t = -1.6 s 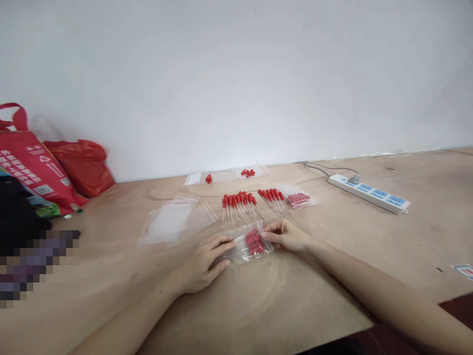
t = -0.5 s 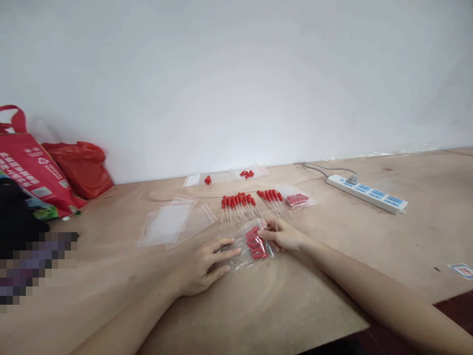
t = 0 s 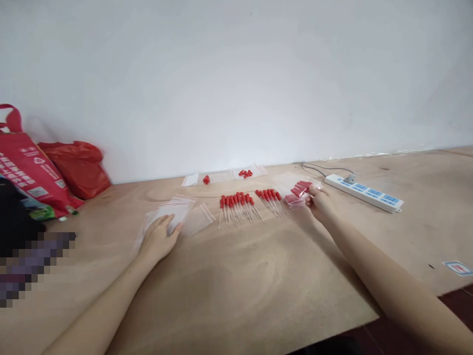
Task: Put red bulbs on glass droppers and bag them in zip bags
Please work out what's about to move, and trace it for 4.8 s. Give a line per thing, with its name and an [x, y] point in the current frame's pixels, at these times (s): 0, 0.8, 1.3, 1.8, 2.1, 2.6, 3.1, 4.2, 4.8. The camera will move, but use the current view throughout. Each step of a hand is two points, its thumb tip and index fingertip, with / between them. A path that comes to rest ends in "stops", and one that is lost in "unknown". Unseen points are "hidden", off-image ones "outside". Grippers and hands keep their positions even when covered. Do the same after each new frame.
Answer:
clear zip bag: hidden [187, 222] [236, 249] [240, 248] [239, 247] [237, 245] [240, 245] [246, 249] [247, 247]
glass dropper with red bulb: [254, 206] [254, 206] [253, 203] [270, 212] [268, 220] [254, 236] [248, 242] [247, 250] [247, 250]
glass dropper with red bulb: hidden hidden hidden [250, 206] [250, 206] [250, 206] [250, 206] [251, 200] [273, 217]
left hand: [180, 223]/[175, 216] [182, 221]/[190, 212] [224, 279]/[237, 257] [227, 276]/[240, 255] unknown
right hand: [306, 185]/[309, 190] [292, 197]/[297, 189] [255, 206]/[253, 199] [270, 206]/[274, 192] [268, 214]/[276, 204] [259, 240]/[264, 233] [257, 244]/[262, 238] [247, 201]/[248, 200] [276, 209]/[281, 205]

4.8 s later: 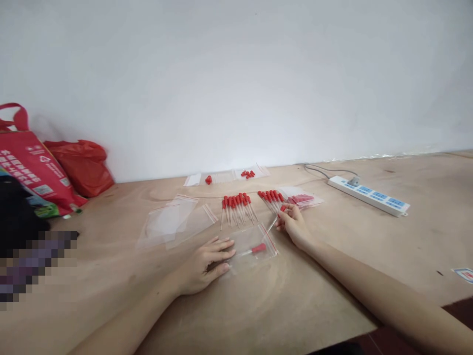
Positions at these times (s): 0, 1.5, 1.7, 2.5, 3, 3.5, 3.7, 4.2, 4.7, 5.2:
glass dropper with red bulb: [276, 219] [248, 248] stops
glass dropper with red bulb: [251, 207] hidden [261, 203] [249, 242] [244, 239] stops
glass dropper with red bulb: hidden hidden hidden [252, 206] [252, 206] [251, 203] [253, 204] [276, 214] [263, 228] [250, 240]
left hand: [228, 267]/[238, 253] [229, 267]/[238, 249] [228, 269]/[238, 250] [228, 267]/[237, 242] [228, 268]/[239, 245] [228, 267]/[239, 252] stops

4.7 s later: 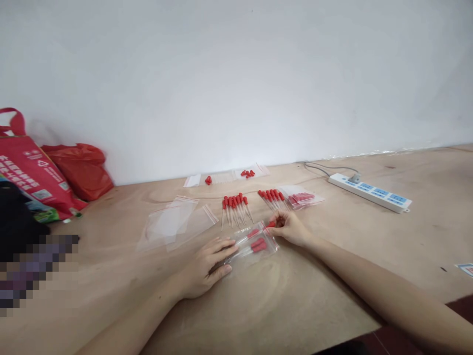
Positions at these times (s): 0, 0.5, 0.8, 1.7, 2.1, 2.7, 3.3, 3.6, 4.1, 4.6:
clear zip bag: [250, 243] [249, 243] [249, 244] [248, 246] [252, 252] [252, 250] stops
glass dropper with red bulb: [264, 228] [251, 241] [249, 243] [246, 244] [246, 244] [246, 244] [246, 244] [246, 244] hidden hidden
glass dropper with red bulb: [248, 208] [248, 208] [248, 208] [248, 208] [248, 208] [258, 214] [273, 224] [277, 224] [253, 241] hidden
left hand: [228, 267]/[240, 248] [229, 267]/[242, 250] [228, 267]/[241, 250] [226, 266]/[241, 251] [227, 269]/[241, 259] [229, 271]/[242, 260] [231, 268]/[242, 256] [231, 269]/[243, 253] [231, 270]/[244, 251] [232, 272]/[246, 257]
right hand: [264, 231]/[272, 225] [259, 235]/[263, 233] [259, 237]/[264, 234] [263, 243]/[261, 243] [256, 208]/[255, 205] unknown

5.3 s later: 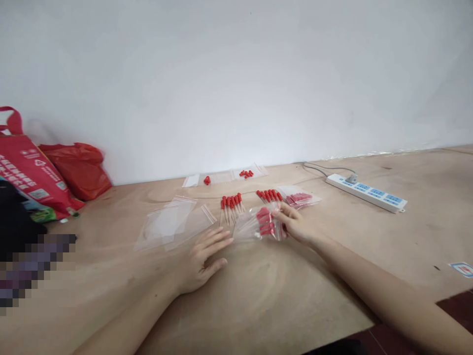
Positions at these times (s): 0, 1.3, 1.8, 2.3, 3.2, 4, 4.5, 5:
clear zip bag: [256, 225] [292, 192] stops
clear zip bag: hidden [170, 220] [170, 220] [173, 221] [204, 228] [238, 250] stops
glass dropper with red bulb: hidden hidden [271, 200] [267, 202] [274, 199] [270, 220] [272, 219] [250, 239]
glass dropper with red bulb: hidden hidden [274, 198] [271, 199] hidden hidden hidden [276, 208]
glass dropper with red bulb: hidden hidden [266, 200] [263, 205] [259, 207] stops
glass dropper with red bulb: [263, 199] [263, 201] [256, 203] [250, 208] [250, 208] [250, 208] hidden hidden
left hand: [223, 259]/[233, 240] [189, 231]/[186, 223] [191, 233]/[190, 225] [193, 234]/[192, 226] [202, 237]/[209, 230] [229, 275]/[239, 252] [229, 275]/[239, 252] [230, 274]/[242, 255]
right hand: [270, 210]/[275, 216] [266, 211]/[272, 201] [266, 213]/[262, 208] [265, 203]/[266, 199] [274, 194]/[275, 199] [272, 214]/[278, 206] [273, 213]/[280, 206] [258, 237]/[262, 233]

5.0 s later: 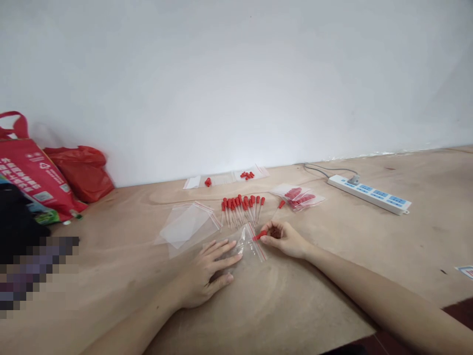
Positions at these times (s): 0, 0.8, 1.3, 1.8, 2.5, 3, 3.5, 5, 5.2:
glass dropper with red bulb: [251, 242] [244, 252] [244, 252] [244, 252] [244, 252] [244, 252] [244, 252] hidden hidden
glass dropper with red bulb: [278, 210] [278, 210] [280, 213] [277, 220] [251, 244] [243, 246] [243, 246] hidden hidden
glass dropper with red bulb: [260, 209] [260, 209] [260, 209] [260, 209] [260, 209] [260, 209] [262, 205] [248, 251] [246, 252]
left hand: [231, 277]/[243, 257] [222, 268]/[237, 262] [224, 272]/[238, 262] [228, 276]/[244, 265] [228, 275]/[244, 264] stops
right hand: [259, 239]/[264, 235] [262, 237]/[261, 240] [276, 212]/[275, 203] [274, 215]/[281, 204] [256, 239]/[262, 236] [263, 221]/[263, 223] [261, 208]/[264, 200] [258, 250]/[257, 255] [257, 249]/[259, 250]

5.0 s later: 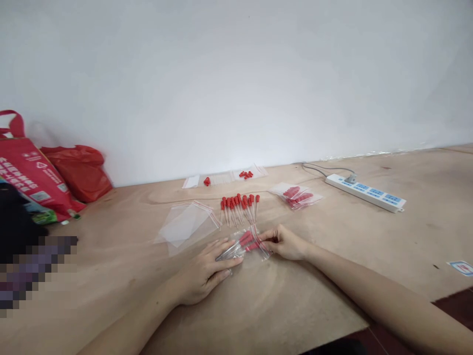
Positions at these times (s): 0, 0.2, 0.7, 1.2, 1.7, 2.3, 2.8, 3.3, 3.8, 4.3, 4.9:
glass dropper with red bulb: [256, 207] [256, 207] [257, 205] [273, 212] [267, 234] [249, 250] [248, 252] [248, 252] hidden hidden hidden
glass dropper with red bulb: [252, 206] [252, 206] [252, 206] [252, 206] [252, 206] [252, 206] [254, 205] [269, 208] [276, 225] [259, 246] [251, 247]
right hand: [257, 248]/[255, 253] [255, 247]/[257, 248] [257, 206]/[259, 202] [271, 211]/[271, 198] [270, 229]/[273, 226] [257, 248]/[258, 253] [253, 206]/[256, 202] [266, 205]/[272, 191] [276, 221]/[281, 215] [269, 241]/[265, 243] [257, 243]/[258, 243]

